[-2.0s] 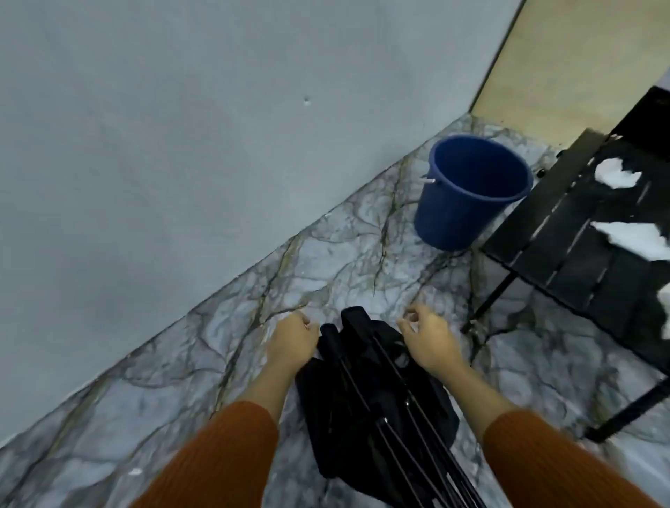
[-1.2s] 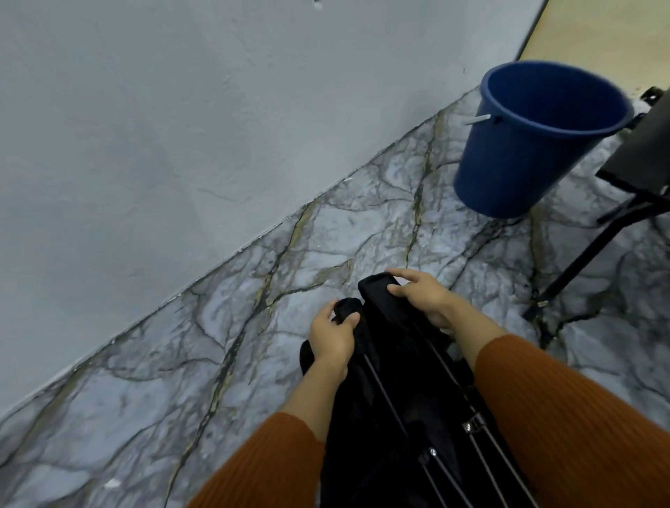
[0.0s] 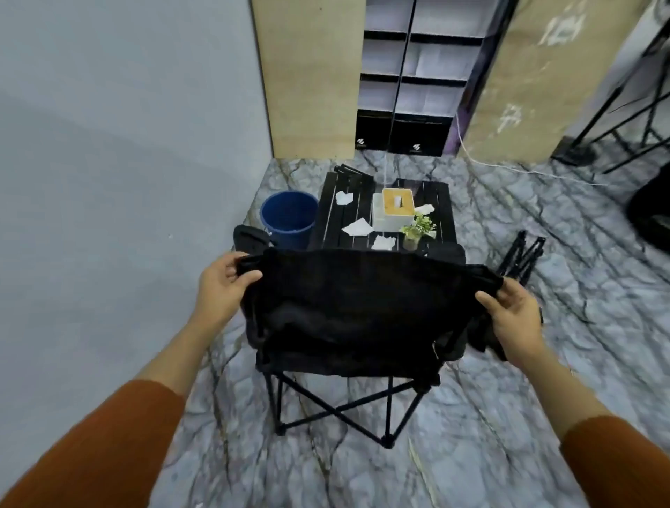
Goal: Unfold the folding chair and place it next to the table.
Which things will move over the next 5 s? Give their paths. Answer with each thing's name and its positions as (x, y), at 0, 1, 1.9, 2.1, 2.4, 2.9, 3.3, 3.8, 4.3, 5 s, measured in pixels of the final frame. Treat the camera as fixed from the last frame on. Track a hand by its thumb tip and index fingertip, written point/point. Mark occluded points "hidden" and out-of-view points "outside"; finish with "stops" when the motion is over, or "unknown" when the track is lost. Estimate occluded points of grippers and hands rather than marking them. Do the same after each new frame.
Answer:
black folding camping chair: (354, 330) (352, 393) (188, 481) stops
left hand: (258, 277)/(253, 263) (259, 420)/(253, 400) (592, 398)/(583, 370) (637, 385)/(620, 358) outside/(659, 333) outside outside outside/(654, 180) (603, 155)/(580, 151) (610, 186)/(593, 194)
right hand: (474, 288)/(478, 278) (472, 439)/(474, 430) outside outside outside outside outside outside (629, 139)/(612, 134) (594, 160)/(577, 163)

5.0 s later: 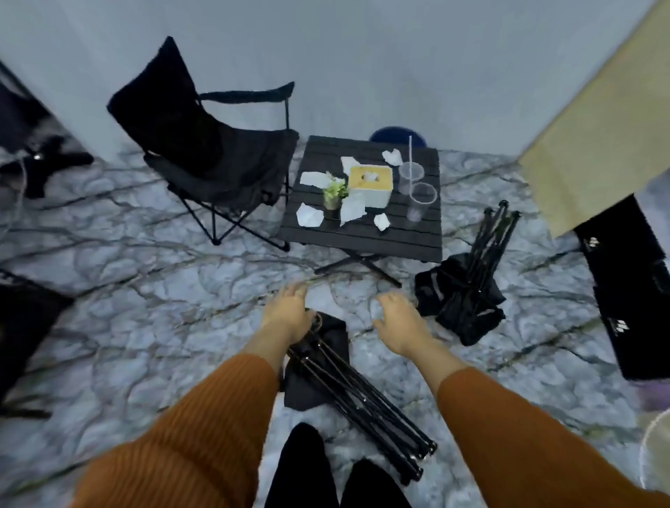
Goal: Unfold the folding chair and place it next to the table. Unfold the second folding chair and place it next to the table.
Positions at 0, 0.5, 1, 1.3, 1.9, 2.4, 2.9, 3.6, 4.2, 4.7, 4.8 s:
black folding camping chair: (345, 385) (345, 385) (316, 363) (315, 359) (332, 374) (366, 355) (347, 370) (360, 330) stops
left hand: (314, 308)/(303, 283) (264, 339)/(252, 329) (270, 327)/(263, 330) (274, 327)/(273, 331) (285, 340)/(282, 339) (290, 357)/(287, 342) (206, 425)/(219, 424) (285, 430)/(297, 403) (585, 472)/(570, 426) outside/(665, 351) outside
right hand: (376, 316)/(378, 298) (315, 325)/(314, 314) (291, 316)/(294, 310) (287, 313)/(291, 311) (306, 318)/(304, 318) (448, 332)/(468, 311) (463, 471)/(454, 472) (471, 505)/(487, 463) outside/(667, 482) outside outside

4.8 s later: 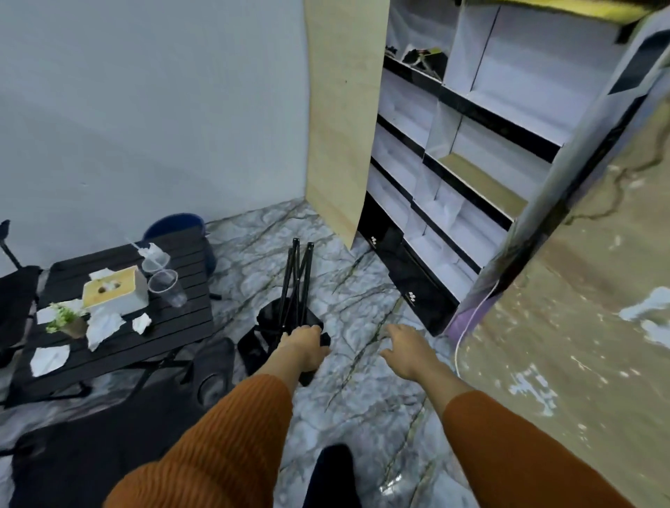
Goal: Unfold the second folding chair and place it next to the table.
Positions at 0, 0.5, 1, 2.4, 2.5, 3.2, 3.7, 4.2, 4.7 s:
black folding camping chair: (288, 317) (288, 317) (288, 317) (288, 317) (288, 317) (289, 343) (297, 295) (270, 242) (268, 226)
left hand: (330, 348)/(317, 330) (329, 227)/(318, 227) (301, 192)/(287, 196) (289, 303)/(290, 317) (292, 315)/(293, 331) (294, 374)/(297, 380) (292, 306)/(295, 315) (270, 212)/(265, 214) (312, 202)/(305, 196)
right hand: (381, 349)/(387, 333) (368, 217)/(370, 213) (330, 170)/(327, 170) (264, 273)/(257, 282) (268, 290)/(261, 298) (273, 370)/(270, 371) (274, 298)/(268, 308) (251, 184)/(245, 186) (268, 137)/(263, 135)

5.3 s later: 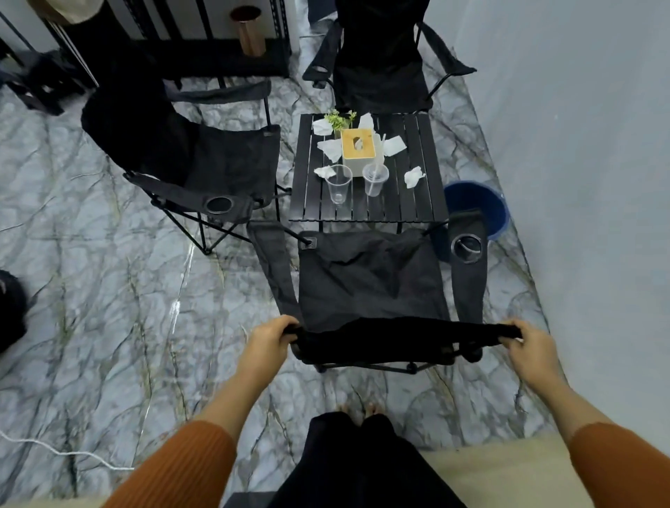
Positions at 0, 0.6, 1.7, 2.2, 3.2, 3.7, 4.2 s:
black folding camping chair: (377, 304) (378, 289) (376, 295) stops
left hand: (287, 336)/(295, 327) (282, 314)/(294, 309) (346, 239)/(342, 236) (361, 261)/(354, 239) (271, 249)/(260, 252) (277, 251)/(272, 256) (280, 283)/(273, 287)
right hand: (508, 342)/(501, 335) (505, 320)/(498, 318) (406, 245)/(405, 248) (379, 260)/(387, 239) (290, 270)/(294, 273) (292, 284)/(296, 282) (291, 292)/(297, 286)

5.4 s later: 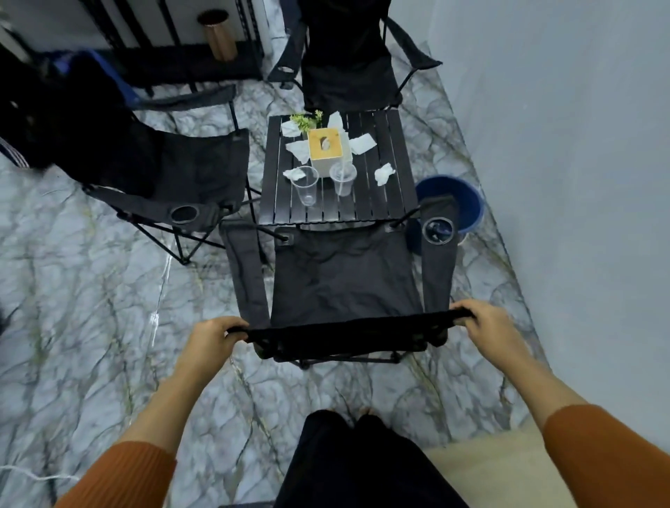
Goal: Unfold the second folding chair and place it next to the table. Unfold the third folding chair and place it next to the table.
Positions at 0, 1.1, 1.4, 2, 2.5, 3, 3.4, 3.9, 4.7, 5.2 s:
black folding camping chair: (162, 168) (162, 168) (162, 168) (162, 168) (162, 168) (162, 168) (160, 159) (164, 158) (156, 141) (196, 160)
black folding camping chair: (345, 293) (399, 347) stops
left hand: (242, 334)/(248, 328) (40, 292)/(28, 277) outside outside (4, 71)/(12, 64) (65, 55)/(81, 54) (63, 56)/(82, 67) (95, 61)/(91, 64) (90, 58)/(97, 64) (161, 97)/(179, 101)
right hand: (465, 323)/(452, 315) (109, 264)/(119, 244) (64, 223)/(72, 208) (35, 116)/(48, 108) (48, 88)/(67, 88) (86, 87)/(104, 92) (75, 105)/(78, 121) (42, 149)/(58, 142) (47, 123)/(49, 125) (150, 130)/(163, 140)

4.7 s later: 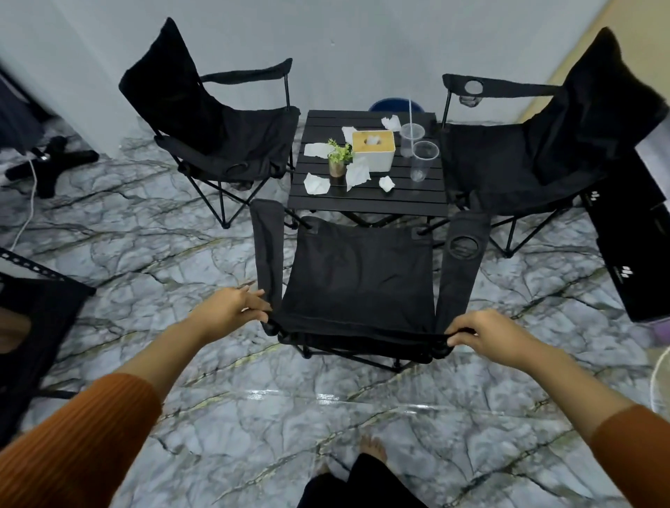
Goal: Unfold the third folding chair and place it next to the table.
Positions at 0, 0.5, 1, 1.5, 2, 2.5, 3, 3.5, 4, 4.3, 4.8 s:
black folding camping chair: (361, 293) (357, 278) stops
left hand: (266, 319)/(271, 317) (332, 246)/(327, 237) (345, 272)/(339, 249) (336, 288)/(331, 271) (267, 229)/(248, 219) (275, 269)/(273, 266) (272, 265)/(257, 261) (212, 284)/(206, 276) (95, 271)/(86, 257) (63, 229)/(56, 213) (52, 124)/(48, 116)
right hand: (449, 341)/(446, 344) (389, 260)/(393, 256) (366, 281)/(378, 261) (361, 296)/(377, 280) (278, 265)/(284, 274) (270, 293)/(276, 289) (300, 287)/(308, 280) (280, 278)/(287, 259) (163, 256)/(178, 234) (136, 220)/(150, 201) (117, 122)/(130, 107)

